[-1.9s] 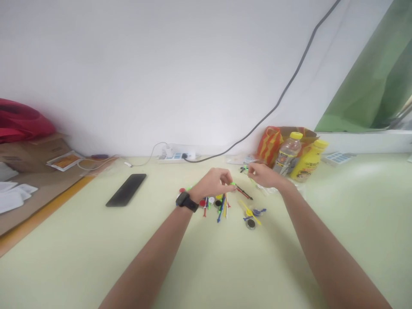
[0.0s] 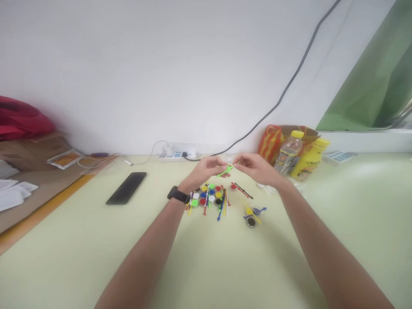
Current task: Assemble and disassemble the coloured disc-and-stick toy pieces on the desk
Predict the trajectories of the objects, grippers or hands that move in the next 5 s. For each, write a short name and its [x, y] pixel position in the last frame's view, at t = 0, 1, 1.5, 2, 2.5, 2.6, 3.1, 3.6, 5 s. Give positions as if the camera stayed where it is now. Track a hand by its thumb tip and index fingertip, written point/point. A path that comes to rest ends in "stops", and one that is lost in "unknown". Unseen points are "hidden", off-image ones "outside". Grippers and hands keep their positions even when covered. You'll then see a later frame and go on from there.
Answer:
green disc: [229, 169] [231, 169] [252, 177] hidden hidden hidden [255, 188] stops
green stick: [225, 171] [231, 169] [252, 179] hidden hidden hidden [257, 189] stops
red disc: [233, 186] [233, 186] [232, 187] [226, 179] [224, 165] stops
red stick: [242, 191] [242, 191] [242, 191] [241, 189] [237, 186] [235, 176] [227, 155] [226, 161] [226, 167]
left hand: [230, 170]/[228, 170] [231, 170]/[229, 166] [237, 190]/[237, 188] [231, 184]/[230, 181] [229, 168]/[227, 166] [228, 169]/[227, 164] [226, 172]/[227, 165] [224, 161]/[228, 165] [224, 163]/[224, 160]
right hand: [234, 167]/[234, 168] [230, 166]/[229, 171] [255, 180]/[250, 178] [245, 191]/[242, 192] [240, 185]/[240, 185] [237, 177]/[238, 178] [230, 160]/[231, 158] [229, 163]/[223, 160] [235, 156]/[237, 171]

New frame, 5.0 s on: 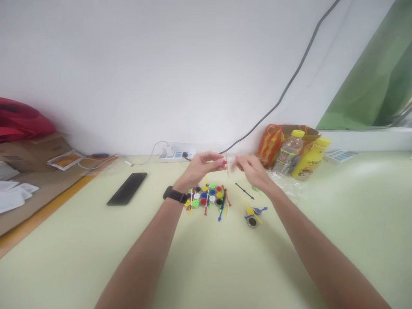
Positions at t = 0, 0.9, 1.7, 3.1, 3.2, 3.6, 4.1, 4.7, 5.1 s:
red disc: [225, 163] [246, 175] hidden [252, 184] stops
red stick: [227, 167] [246, 177] hidden hidden hidden [251, 182] stops
black disc: [252, 221] [252, 221] [252, 221] [229, 208] [222, 213] [218, 216] [218, 220] [217, 221] [218, 224]
black stick: [245, 191] [245, 191] [245, 190] [249, 173] [248, 181] [225, 218] [218, 224] [212, 229] [212, 228]
left hand: [225, 162]/[225, 159] [228, 188]/[226, 182] [223, 205]/[220, 197] [238, 216]/[233, 208] [230, 222]/[226, 212] [224, 225]/[225, 211] [223, 227]/[228, 217] [220, 227]/[225, 218] [220, 228]/[226, 224]
right hand: [235, 155]/[238, 170] [243, 177]/[248, 180] [246, 191]/[245, 191] [251, 174]/[247, 175] [250, 181]/[245, 186] [228, 223]/[220, 215] [229, 228]/[222, 230] [227, 225]/[225, 226] [227, 226]/[226, 229]

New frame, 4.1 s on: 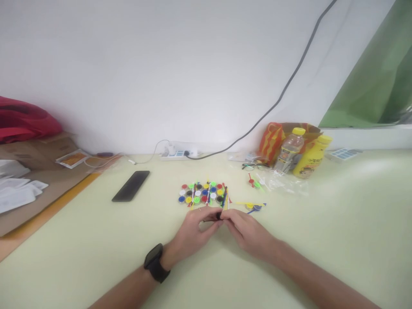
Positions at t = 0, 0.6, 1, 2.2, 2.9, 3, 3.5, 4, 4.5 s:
red disc: [252, 181] [252, 181] [252, 181] [252, 181] [252, 181] [252, 181] [252, 181] [246, 188] [244, 195]
red stick: [251, 179] [251, 179] [251, 179] [251, 179] [251, 179] [251, 179] [251, 179] [242, 187] [239, 194]
black disc: [218, 215] [217, 217] [217, 219] [217, 211] [226, 217] [233, 205] hidden hidden hidden
black stick: [217, 219] [211, 223] [211, 222] [215, 212] [229, 224] [236, 213] hidden hidden hidden
left hand: [222, 222]/[228, 213] [220, 222]/[225, 214] [220, 223]/[226, 219] [217, 216]/[217, 212] [226, 232]/[225, 218] [226, 233]/[226, 216] [229, 244]/[231, 249] [227, 244]/[228, 248] [226, 239]/[228, 240]
right hand: [228, 224]/[221, 225] [226, 220]/[225, 222] [227, 222]/[226, 225] [229, 217]/[244, 232] [227, 218]/[225, 210] [234, 207]/[232, 198] [253, 190]/[250, 182] [252, 191]/[249, 185] [247, 197]/[244, 195]

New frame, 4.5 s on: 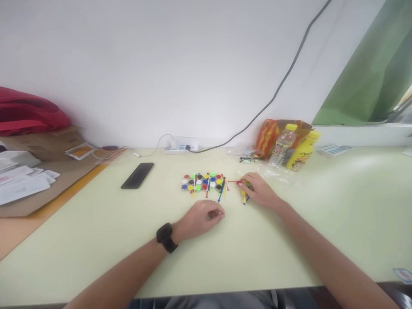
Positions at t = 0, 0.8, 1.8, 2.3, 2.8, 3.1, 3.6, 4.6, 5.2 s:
red disc: [239, 183] [245, 196] [230, 227] [216, 254] stops
red stick: [235, 182] [242, 197] [217, 260] [212, 262] stops
yellow disc-and-stick piece: [243, 193] [251, 203] [231, 260] [222, 263] stops
blue disc-and-stick piece: [247, 197] [257, 209] [245, 236] [234, 262] stops
white disc-and-stick piece: hidden [244, 186] [213, 228] [208, 232] stops
clear plastic bag: [277, 174] [277, 174] [277, 174] [275, 177] [282, 171] [268, 164] [221, 199] [228, 234] [224, 218]
left hand: [222, 217]/[224, 218] [206, 194]/[208, 193] [189, 181]/[187, 170] [180, 177]/[181, 170] [179, 177]/[179, 168] [191, 179]/[188, 166] [199, 204]/[202, 205] [198, 225]/[195, 230] [194, 213]/[192, 216]
right hand: [241, 185]/[240, 183] [243, 206]/[240, 196] [222, 270]/[212, 250] [269, 183]/[278, 171] [302, 175]/[310, 168] [296, 173]/[307, 161] [248, 198]/[253, 173] [252, 219]/[250, 221] [255, 209]/[254, 198]

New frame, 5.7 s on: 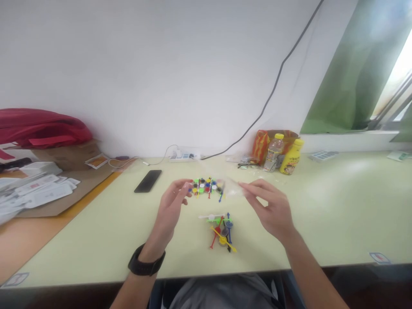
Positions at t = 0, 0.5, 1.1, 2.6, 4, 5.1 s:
clear plastic bag: [218, 190] [210, 213] [222, 213] [241, 254] [231, 247] [214, 216]
left hand: [189, 183]/[193, 183] [209, 201]/[209, 203] [215, 221]/[215, 224] outside/[241, 229] outside/[239, 227] [200, 244]/[207, 201]
right hand: [246, 193]/[237, 188] [226, 227]/[218, 205] [230, 217]/[228, 221] outside/[213, 270] outside/[204, 262] [233, 221]/[222, 221]

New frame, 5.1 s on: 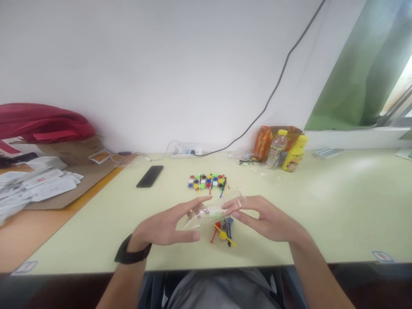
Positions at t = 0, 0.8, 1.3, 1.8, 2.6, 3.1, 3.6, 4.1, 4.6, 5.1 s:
white disc-and-stick piece: [213, 212] [213, 212] [213, 212] [213, 212] [213, 209] [217, 211] [218, 215] [222, 200] [231, 194] [220, 204]
clear plastic bag: [214, 211] [218, 204] [203, 204] [196, 203] [196, 204] [196, 204] [197, 206] [196, 205] [213, 204] [211, 207]
left hand: [200, 239]/[208, 197] [222, 225]/[225, 185] [193, 213]/[198, 183] [191, 213]/[193, 182] [193, 215]/[197, 185] [194, 216]/[198, 187] [195, 218]/[199, 188] [194, 218]/[198, 189] [205, 225]/[211, 191] [205, 226]/[212, 192]
right hand: [234, 216]/[223, 217] [228, 191]/[220, 199] [227, 207]/[221, 208] [227, 209]/[219, 211] [219, 214]/[209, 213] [219, 214]/[217, 221] [225, 212]/[219, 215] [228, 199]/[222, 201] [236, 192]/[232, 191] [229, 197]/[226, 198]

